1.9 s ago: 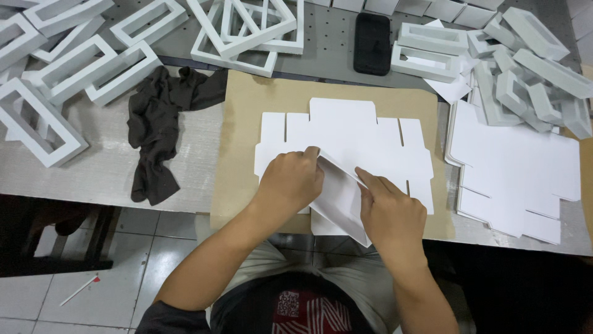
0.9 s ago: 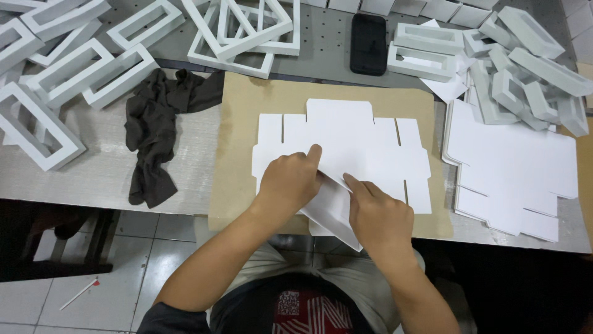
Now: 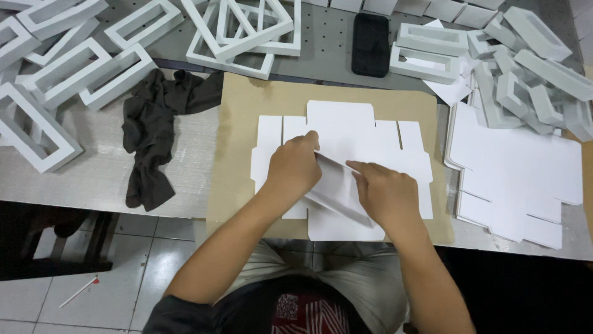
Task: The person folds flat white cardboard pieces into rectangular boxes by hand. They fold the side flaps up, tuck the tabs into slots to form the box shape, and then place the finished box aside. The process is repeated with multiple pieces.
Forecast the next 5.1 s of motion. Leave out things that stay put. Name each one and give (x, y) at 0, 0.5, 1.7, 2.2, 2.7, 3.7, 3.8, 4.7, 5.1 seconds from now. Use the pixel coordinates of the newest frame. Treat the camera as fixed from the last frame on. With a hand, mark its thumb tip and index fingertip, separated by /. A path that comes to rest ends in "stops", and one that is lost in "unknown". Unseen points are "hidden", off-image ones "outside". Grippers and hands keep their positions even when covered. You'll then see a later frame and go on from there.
white folded cardboard box: (337, 189) (349, 174) (340, 170) (341, 165) (340, 165) (338, 167) (338, 166) (344, 165) (343, 165)
small white rectangular card: hidden (448, 85) (376, 147) (351, 162) (349, 162) stops
grey rectangular foam frame: (423, 65) (423, 65) (423, 65) (423, 65) (423, 65) (423, 65) (423, 65) (424, 74) (444, 74)
left hand: (307, 157)/(312, 153) (311, 198)/(327, 136) (303, 189)/(316, 144) stops
right hand: (359, 174)/(352, 166) (440, 100)/(460, 82) (409, 178)/(406, 152) (370, 191)/(363, 173) (373, 190)/(365, 170) (353, 205)/(352, 174) (348, 211)/(351, 174) (422, 95)/(432, 93) (451, 108)/(457, 82)

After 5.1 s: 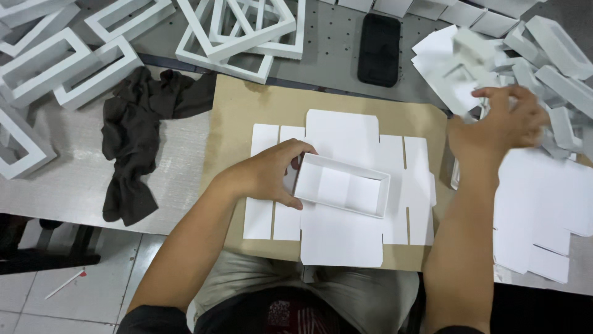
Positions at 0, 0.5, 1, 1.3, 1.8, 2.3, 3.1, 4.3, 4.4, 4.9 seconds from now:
white folded cardboard box: (342, 186) (342, 187) (340, 187) (339, 187) (338, 188) (344, 187) (344, 186) (344, 157) (351, 160) (345, 162)
small white rectangular card: (348, 190) (348, 190) (348, 190) (348, 190) (348, 190) (348, 190) (348, 190) hidden hidden (348, 164)
grey rectangular foam frame: (459, 91) (426, 151) (340, 186) (339, 185) (337, 186) (343, 188) (343, 189) (341, 174) (343, 180) (345, 165)
left hand: (299, 210)/(315, 163) (298, 210)/(315, 161) (297, 212)/(313, 157) (297, 209)/(313, 156) (302, 209)/(314, 156) (307, 177)/(317, 155) (305, 161)/(315, 158) (297, 144)/(305, 122) (293, 152)/(304, 126) (301, 144)/(311, 122)
right hand: (463, 128)/(473, 100) (424, 184)/(451, 135) (356, 214)/(356, 170) (356, 209)/(357, 165) (354, 212)/(351, 172) (364, 204)/(362, 187) (372, 205)/(373, 195) (389, 159)/(397, 148) (399, 164)/(405, 157) (365, 216)/(409, 130)

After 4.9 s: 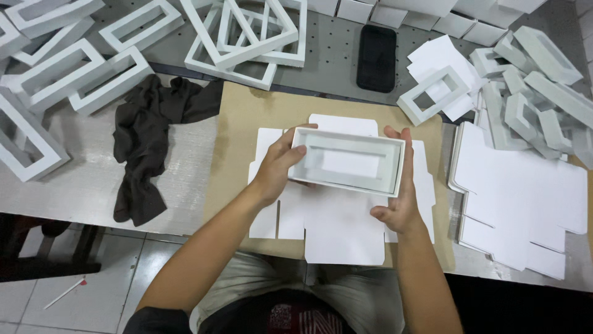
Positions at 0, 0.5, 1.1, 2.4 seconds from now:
white folded cardboard box: (347, 162) (357, 160) (344, 178) (331, 178)
small white rectangular card: (349, 164) (353, 167) (340, 181) hidden
grey rectangular foam frame: (347, 163) (354, 164) (340, 181) (321, 188)
left hand: (304, 145)/(314, 125) (296, 143)/(318, 127) (304, 150)/(313, 135) (306, 154)/(304, 179)
right hand: (367, 212)/(407, 131) (381, 190)/(408, 142) (343, 218)/(395, 197) (345, 226)/(357, 224)

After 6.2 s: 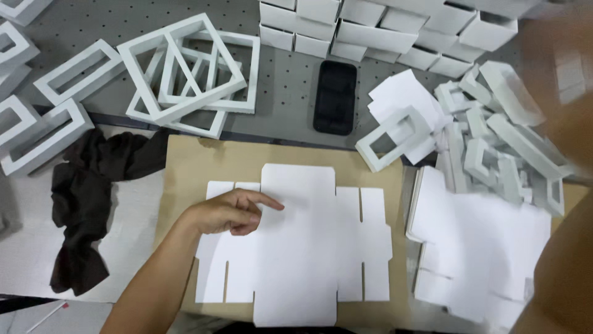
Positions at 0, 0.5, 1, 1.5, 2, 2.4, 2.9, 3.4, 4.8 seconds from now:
white die-cut cardboard sheet: (296, 243) (296, 243) (289, 240) (293, 236) (293, 235) (291, 239) (294, 232) stops
left hand: (257, 222)/(280, 209) (258, 234)/(278, 222) (262, 303)/(277, 276) (277, 325)/(279, 290) (256, 301)/(267, 288) (253, 299)/(268, 284) (261, 276)/(271, 261) (264, 273)/(268, 268) (283, 274)/(291, 232)
right hand: (489, 128)/(494, 83) (369, 310)/(373, 270) (300, 322)/(296, 287) (292, 328)/(295, 296) (308, 320)/(302, 295) (321, 311)/(308, 296) (313, 276)/(309, 262) (308, 278)/(313, 259) (298, 255)/(307, 228)

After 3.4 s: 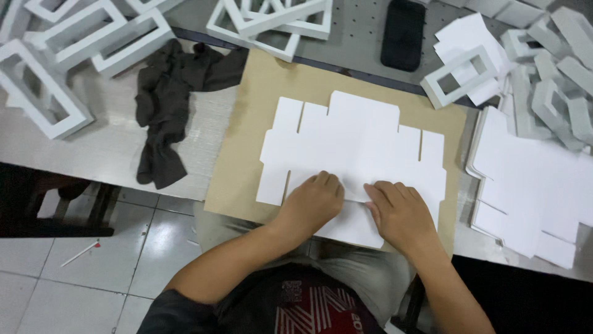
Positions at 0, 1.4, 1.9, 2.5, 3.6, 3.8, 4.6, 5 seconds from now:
white die-cut cardboard sheet: (353, 161) (354, 162) (354, 165) (354, 166) (368, 160) (362, 163) (338, 163) (341, 153)
left hand: (325, 196)/(330, 190) (347, 194)/(355, 158) (348, 195)/(359, 161) (357, 193)/(362, 161) (259, 175)/(269, 153) (277, 200)/(292, 193) (309, 191)/(308, 186) (331, 215)/(335, 212)
right hand: (367, 204)/(370, 190) (359, 181)/(367, 159) (360, 179)/(364, 159) (361, 178)/(366, 157) (403, 187)/(395, 196) (412, 188)/(407, 205) (369, 252)/(375, 220) (357, 258)/(369, 231)

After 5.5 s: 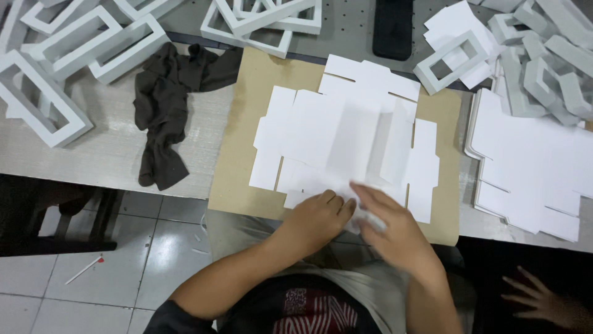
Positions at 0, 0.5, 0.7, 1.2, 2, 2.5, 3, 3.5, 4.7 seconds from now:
white die-cut cardboard sheet: (354, 144) (352, 132) (353, 131) (353, 129) (353, 126) (353, 124) (354, 125) (353, 123) (353, 150)
left hand: (334, 215)/(344, 206) (338, 196)/(357, 171) (338, 199)/(345, 163) (343, 200)/(341, 182) (340, 172)/(355, 157) (345, 166)/(356, 151) (348, 165)/(358, 151) (347, 166)/(357, 151) (331, 198)/(341, 188)
right hand: (362, 223)/(354, 183) (388, 190)/(384, 180) (361, 198)/(352, 190) (412, 164)/(404, 149) (368, 172)/(369, 152) (356, 167)/(358, 147) (358, 168)/(361, 143) (358, 167)/(360, 141) (368, 222)/(360, 187)

